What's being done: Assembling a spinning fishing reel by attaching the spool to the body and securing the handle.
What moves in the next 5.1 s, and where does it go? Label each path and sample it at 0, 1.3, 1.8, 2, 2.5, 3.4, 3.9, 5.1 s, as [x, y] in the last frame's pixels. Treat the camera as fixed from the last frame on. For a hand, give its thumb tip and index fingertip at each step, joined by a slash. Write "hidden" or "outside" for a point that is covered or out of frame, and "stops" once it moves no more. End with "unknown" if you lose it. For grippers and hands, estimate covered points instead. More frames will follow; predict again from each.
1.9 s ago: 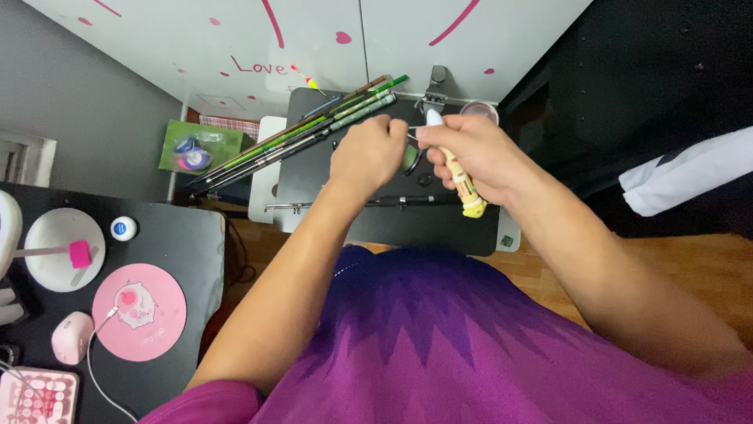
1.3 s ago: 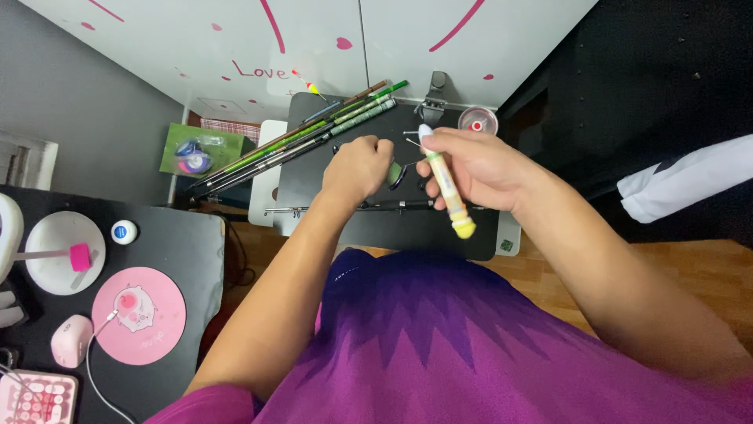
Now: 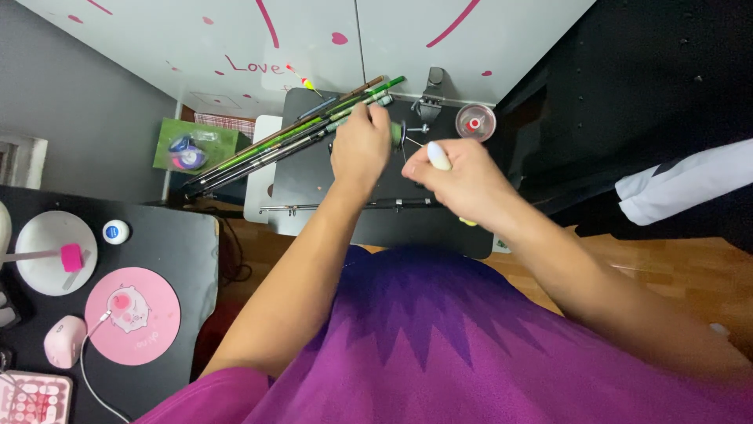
purple reel spool with green line: [395, 134] [390, 111] [379, 109] [404, 153] [399, 134] [317, 97] [403, 152] [405, 159]
yellow and white multicolor pen: [449, 180] [419, 184] [450, 180] [466, 172] [421, 190] [442, 210] [457, 183] [446, 162]
left hand: [376, 105]/[373, 121] [361, 102]/[387, 128] [369, 90]/[382, 123] [399, 116]/[406, 149] [372, 106]/[379, 123] [303, 92]/[318, 107] [390, 113]/[410, 136] [394, 123]/[404, 141]
right hand: [409, 169]/[408, 175] [394, 177]/[404, 176] [443, 136]/[445, 145] [443, 130]/[457, 147] [389, 184]/[402, 167] [412, 184]/[400, 169] [429, 160]/[433, 164] [421, 136]/[431, 145]

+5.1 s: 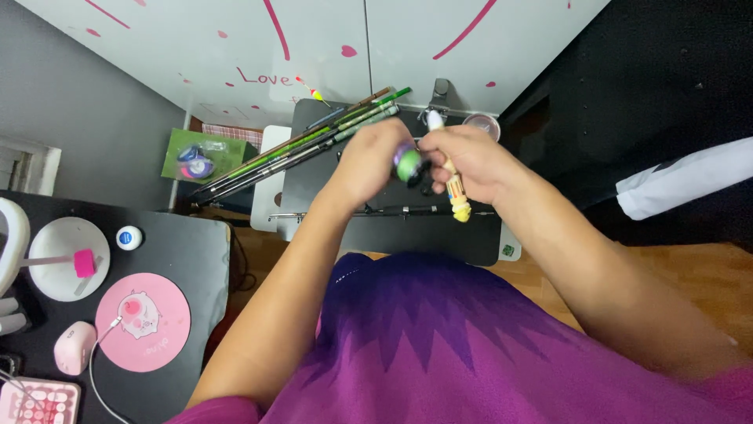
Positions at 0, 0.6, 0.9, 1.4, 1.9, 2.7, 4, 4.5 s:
purple reel spool with green line: [409, 165] [371, 137] [377, 134] [406, 202] [378, 154] [399, 161] [358, 129] [403, 175]
yellow and white multicolor pen: [449, 168] [404, 194] [423, 190] [449, 188] [425, 200] [445, 181] [417, 193] [444, 157]
left hand: [399, 130]/[408, 148] [347, 126]/[374, 141] [359, 114]/[375, 145] [399, 171]/[396, 183] [351, 137]/[368, 156] [382, 126]/[402, 152] [343, 113]/[359, 139] [389, 143]/[388, 161]
right hand: [425, 142]/[435, 151] [382, 172]/[384, 167] [405, 159]/[409, 164] [411, 157]/[418, 163] [392, 176]/[410, 169] [420, 149]/[426, 159] [405, 162]/[412, 165] [421, 131]/[431, 131]

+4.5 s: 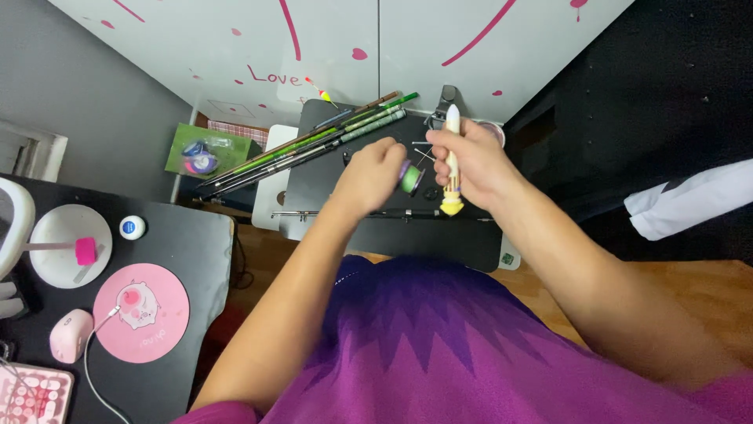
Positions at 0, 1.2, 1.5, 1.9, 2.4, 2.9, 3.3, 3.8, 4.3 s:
purple reel spool with green line: [411, 178] [391, 146] [380, 137] [369, 134] [413, 187] [377, 146] [364, 134] [354, 110] [342, 83]
yellow and white multicolor pen: [453, 161] [423, 200] [440, 198] [440, 203] [445, 189] [412, 209] [445, 205] [432, 187] [432, 207]
left hand: [398, 145]/[396, 163] [370, 126]/[392, 140] [360, 118]/[384, 139] [347, 117]/[374, 139] [402, 155]/[392, 171] [360, 139]/[376, 148] [352, 114]/[364, 142] [386, 145]/[387, 160] [322, 69]/[344, 91]
right hand: [431, 135]/[441, 135] [417, 164]/[404, 174] [430, 174]/[421, 174] [423, 167]/[427, 175] [411, 167]/[420, 173] [392, 213]/[390, 201] [431, 170]/[431, 180] [402, 173]/[412, 183] [407, 180]/[406, 188]

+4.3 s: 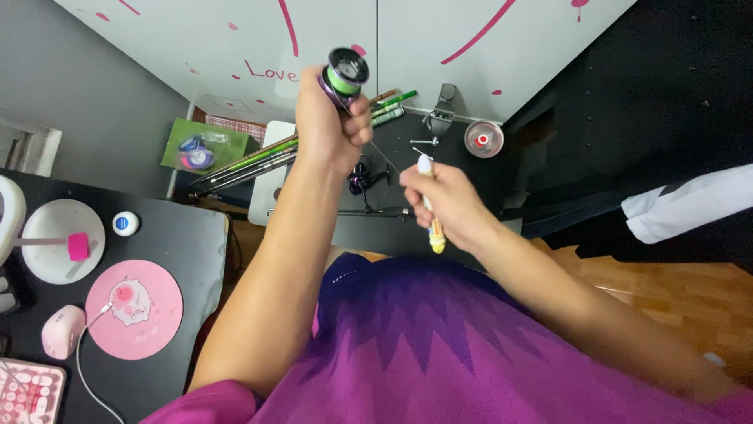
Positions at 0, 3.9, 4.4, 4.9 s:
purple reel spool with green line: [342, 79] [366, 116] [369, 103] [393, 33]
yellow and white multicolor pen: [431, 204] hidden [338, 83] hidden
left hand: [323, 64]/[344, 87] [343, 90]/[362, 118] [341, 77]/[362, 111] [402, 60]/outside
right hand: [406, 177]/[405, 185] outside [362, 128]/[366, 79] outside/[404, 55]

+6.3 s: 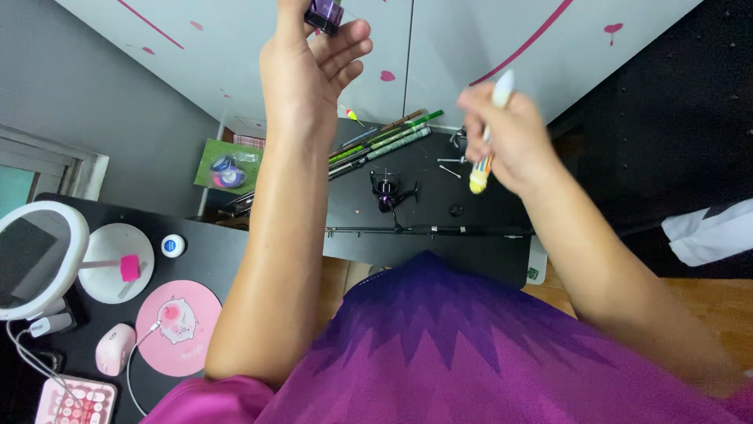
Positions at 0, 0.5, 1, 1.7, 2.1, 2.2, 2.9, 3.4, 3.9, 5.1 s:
purple reel spool with green line: [325, 12] [329, 21] [342, 27] [388, 34] [419, 60] [419, 67] [446, 154] [414, 112] [395, 125] [407, 135]
yellow and white multicolor pen: [491, 133] [498, 248] [482, 225] [479, 225] [479, 225] [479, 225] [479, 225] [479, 225] [479, 225] [502, 190]
left hand: outside/[336, 15] [301, 1]/[342, 26] [315, 10]/[349, 36] [365, 20]/[393, 50] [410, 52]/[409, 83] [414, 60]/[410, 87] [447, 142]/[422, 142] [398, 93]/[406, 124] [380, 104]/[387, 138] [391, 116]/[402, 148]
right hand: [466, 103]/[464, 109] [484, 228]/[486, 241] [483, 234]/[486, 235] [475, 155]/[473, 153] [456, 58]/[425, 63] [446, 73]/[423, 81] [457, 130]/[460, 138] [441, 173]/[441, 181] [461, 253]/[465, 243] [493, 215]/[502, 212]

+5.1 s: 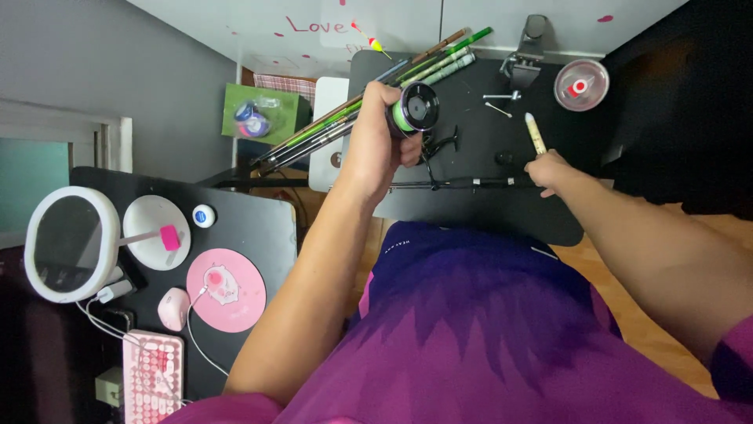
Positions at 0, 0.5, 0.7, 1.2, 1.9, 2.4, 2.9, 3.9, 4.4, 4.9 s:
purple reel spool with green line: [413, 111] [454, 100] [463, 106] [479, 148] [488, 199] [470, 160] [411, 175] [425, 177] [399, 162] [332, 142]
left hand: [393, 88]/[408, 128] [428, 80]/[453, 112] [436, 89]/[458, 118] [446, 123]/[488, 149] [410, 192]/[461, 181] [297, 213]/[320, 178] [379, 167]/[397, 146] [423, 159]/[414, 156] [376, 141]/[393, 177] [331, 148]/[347, 141]
right hand: [526, 167]/[537, 161] [466, 132]/[466, 78] [456, 140]/[461, 83] [477, 169]/[480, 130] [490, 217]/[485, 180] [482, 152]/[467, 155] [411, 172]/[409, 180] [438, 146]/[451, 154] [402, 197]/[412, 194] [441, 195]/[440, 199]

